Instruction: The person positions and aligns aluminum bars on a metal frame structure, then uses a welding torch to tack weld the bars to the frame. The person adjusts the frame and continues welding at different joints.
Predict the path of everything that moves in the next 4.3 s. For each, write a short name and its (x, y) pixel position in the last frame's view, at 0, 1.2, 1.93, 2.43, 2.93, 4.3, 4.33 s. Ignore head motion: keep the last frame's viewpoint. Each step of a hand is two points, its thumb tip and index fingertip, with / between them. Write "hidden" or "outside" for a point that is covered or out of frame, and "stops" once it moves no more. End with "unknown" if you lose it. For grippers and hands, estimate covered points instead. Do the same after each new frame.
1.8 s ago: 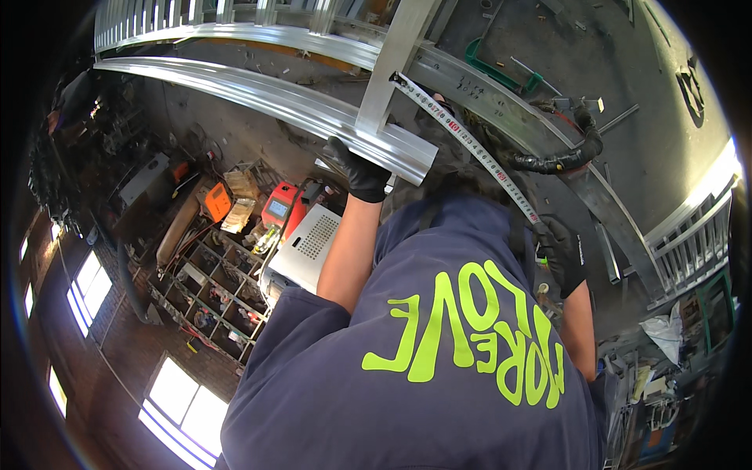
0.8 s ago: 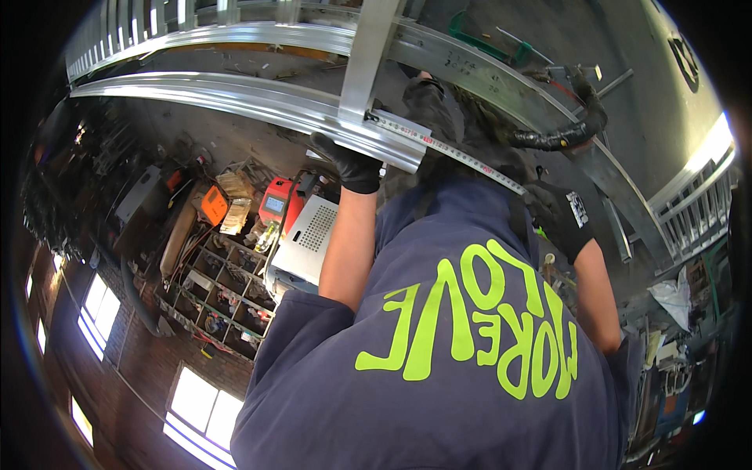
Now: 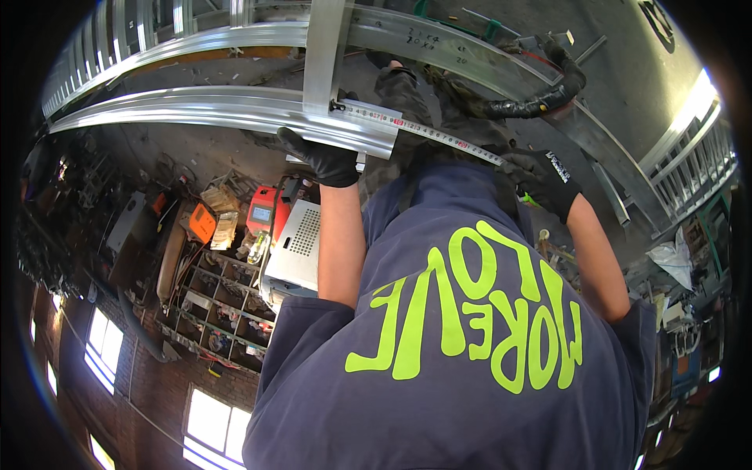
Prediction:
green and grey tape measure: (525, 186) (525, 184) (527, 185) (526, 185) (526, 189) (553, 184) (555, 167)
long ribbed aluminum bar: (229, 107) (232, 106) (231, 109) (229, 108) (230, 110) (211, 106) (209, 105)
right hand: (503, 169)/(500, 171) (504, 170)/(500, 170) (505, 170)/(500, 170) (504, 170)/(502, 173) (511, 171)/(508, 168) (555, 130)/(519, 117) (558, 105)/(518, 90)

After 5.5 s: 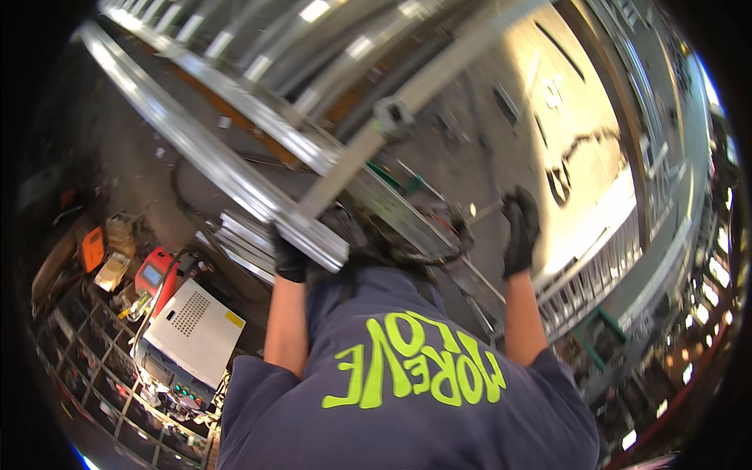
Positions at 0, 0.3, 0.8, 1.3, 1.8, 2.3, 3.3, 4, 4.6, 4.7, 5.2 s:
handheld laser welding gun: (450, 215) (451, 222) (518, 183) (545, 237) (434, 254) (419, 253) (389, 236) stops
long ribbed aluminum bar: (211, 159) (217, 172) (225, 174) (228, 179) (228, 176) (232, 179) (236, 178) stops
left hand: (264, 222)/(293, 206) (243, 232)/(265, 210) (248, 227)/(272, 203) (245, 227)/(276, 203) (249, 225)/(270, 205) (253, 223)/(273, 204) (260, 216)/(268, 203) (261, 214)/(272, 199) stops
right hand: (508, 206)/(510, 189) (459, 208)/(450, 219) (520, 194)/(510, 198) (549, 252)/(529, 216) (467, 268)/(448, 249) (441, 282)/(424, 268) (415, 250)/(401, 270) stops

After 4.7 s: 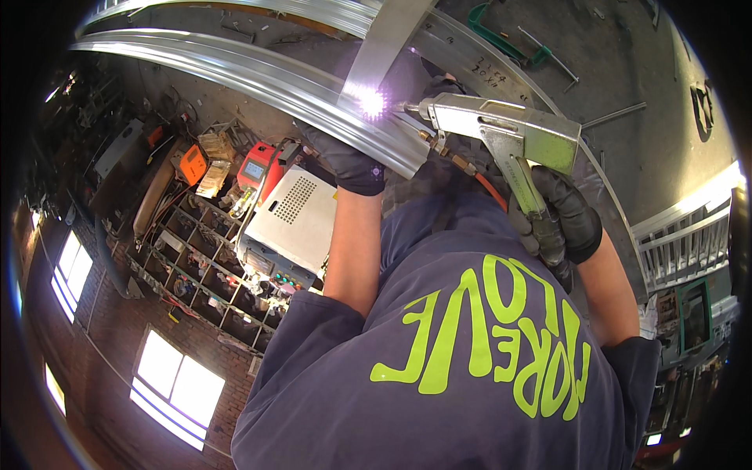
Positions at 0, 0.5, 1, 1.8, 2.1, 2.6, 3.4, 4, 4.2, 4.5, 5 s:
handheld laser welding gun: (501, 127) (503, 127) (503, 126) (622, 127) (604, 115) (488, 92) (473, 78) (468, 83) (467, 83) (467, 84) (474, 88)
long ribbed aluminum bar: (261, 73) (263, 73) (262, 73) (264, 78) (260, 77) (269, 84) (279, 83) (275, 88) stops
left hand: (306, 108)/(323, 84) (306, 109)/(324, 85) (310, 109)/(325, 87) (299, 118)/(325, 92) (304, 115)/(326, 90) (365, 143)/(400, 122) (393, 139)/(406, 127) (395, 141)/(405, 122) stops
right hand: (538, 167)/(514, 190) (539, 165)/(516, 189) (539, 163)/(514, 186) (659, 219)/(602, 200) (651, 232)/(576, 206) (556, 165)/(513, 173) (541, 137)/(497, 148) (541, 141)/(497, 147) (542, 142)/(495, 148) (543, 144)/(497, 152) (548, 154)/(506, 167)

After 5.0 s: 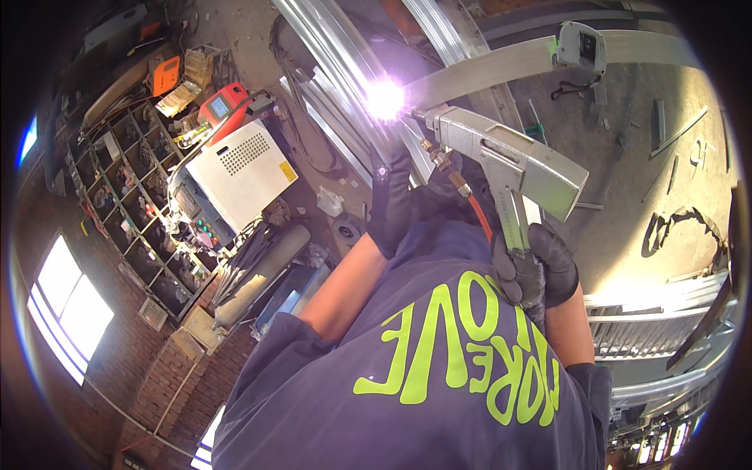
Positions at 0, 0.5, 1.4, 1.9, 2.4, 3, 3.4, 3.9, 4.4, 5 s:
handheld laser welding gun: (509, 156) (510, 161) (510, 172) (510, 178) (512, 186) (507, 150) (507, 152) (507, 154) (508, 155) (509, 161)
long ribbed aluminum bar: (329, 49) (328, 48) (331, 49) (332, 51) (340, 65) (339, 63) (337, 64) (334, 58) stops
left hand: (406, 153)/(422, 142) (404, 151)/(421, 140) (410, 150)/(429, 140) (407, 147)/(430, 140) (398, 146)/(425, 142) (398, 166)/(381, 131) (395, 159)/(405, 141) (387, 165)/(403, 143) (396, 162)/(410, 144) (397, 162)/(404, 141)
right hand: (539, 229)/(498, 221) (541, 233)/(498, 223) (538, 240)/(499, 234) (536, 247)/(498, 235) (542, 254)/(502, 223) (536, 222)/(492, 215) (537, 226)/(492, 214) (534, 227)/(488, 209) (536, 227)/(491, 209) (536, 232)/(496, 205)

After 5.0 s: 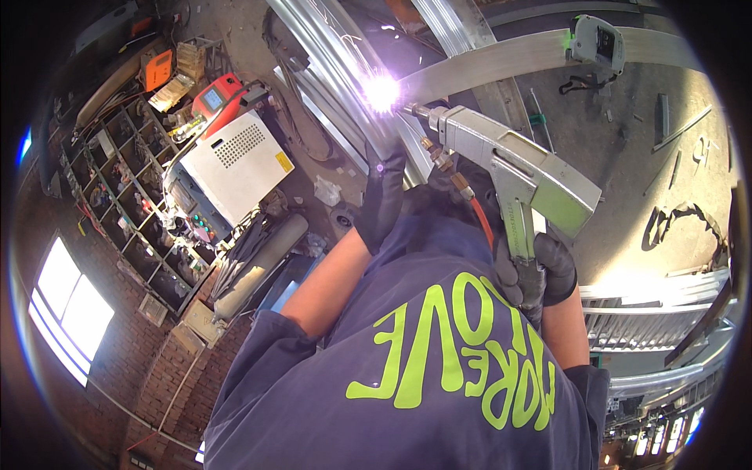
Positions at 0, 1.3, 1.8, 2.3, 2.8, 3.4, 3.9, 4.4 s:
green and grey tape measure: (596, 45) (596, 45) (596, 45) (596, 45) (596, 45) (596, 45) (570, 46) (514, 165)
handheld laser welding gun: (517, 162) (516, 178) (516, 184) (658, 260) (600, 174) (582, 190) (579, 204) (575, 222)
long ribbed aluminum bar: (325, 47) (327, 49) (326, 47) (312, 21) outside outside outside outside
left hand: (396, 158)/(403, 134) (395, 156)/(394, 130) (396, 153)/(386, 126) (401, 143)/(394, 119) (436, 125)/(435, 109) (335, 42)/(347, 36) (371, 12)/(371, 10) (339, 11)/(357, 8)
right hand: (544, 240)/(501, 208) (541, 252)/(504, 221) (542, 259)/(504, 225) (614, 308)/(578, 288) (580, 165)/(589, 162) (577, 176)/(586, 171) (550, 35)/(597, 10) (496, 158)/(533, 135)

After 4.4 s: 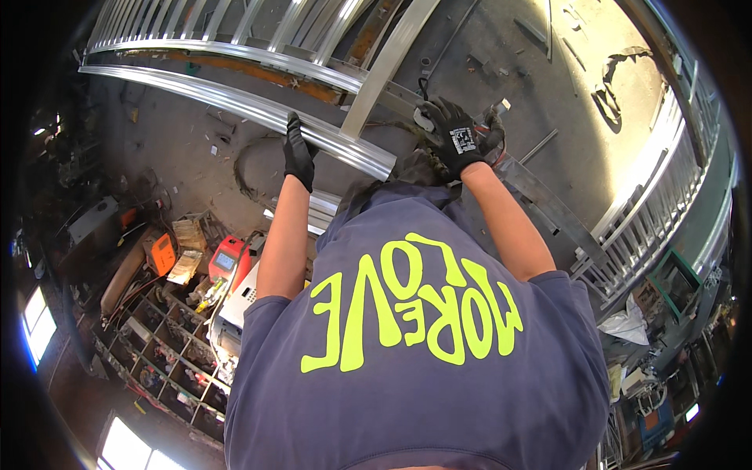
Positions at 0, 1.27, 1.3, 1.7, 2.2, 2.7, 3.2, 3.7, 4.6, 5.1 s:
handheld laser welding gun: (493, 120) (521, 125) (506, 135) (446, 163) (440, 153) stops
long ribbed aluminum bar: (247, 103) (293, 125) stops
left hand: (292, 115)/(299, 114) (405, 189)/(422, 189) (406, 184)/(423, 182) (416, 153)/(431, 151) (410, 142)/(424, 141) (407, 140)/(425, 140) stops
right hand: (423, 132)/(426, 102) (497, 175)/(504, 157) (489, 178)/(495, 161) (454, 186)/(447, 167) (442, 173)/(433, 143) (442, 176)/(433, 144) (441, 174)/(433, 156) stops

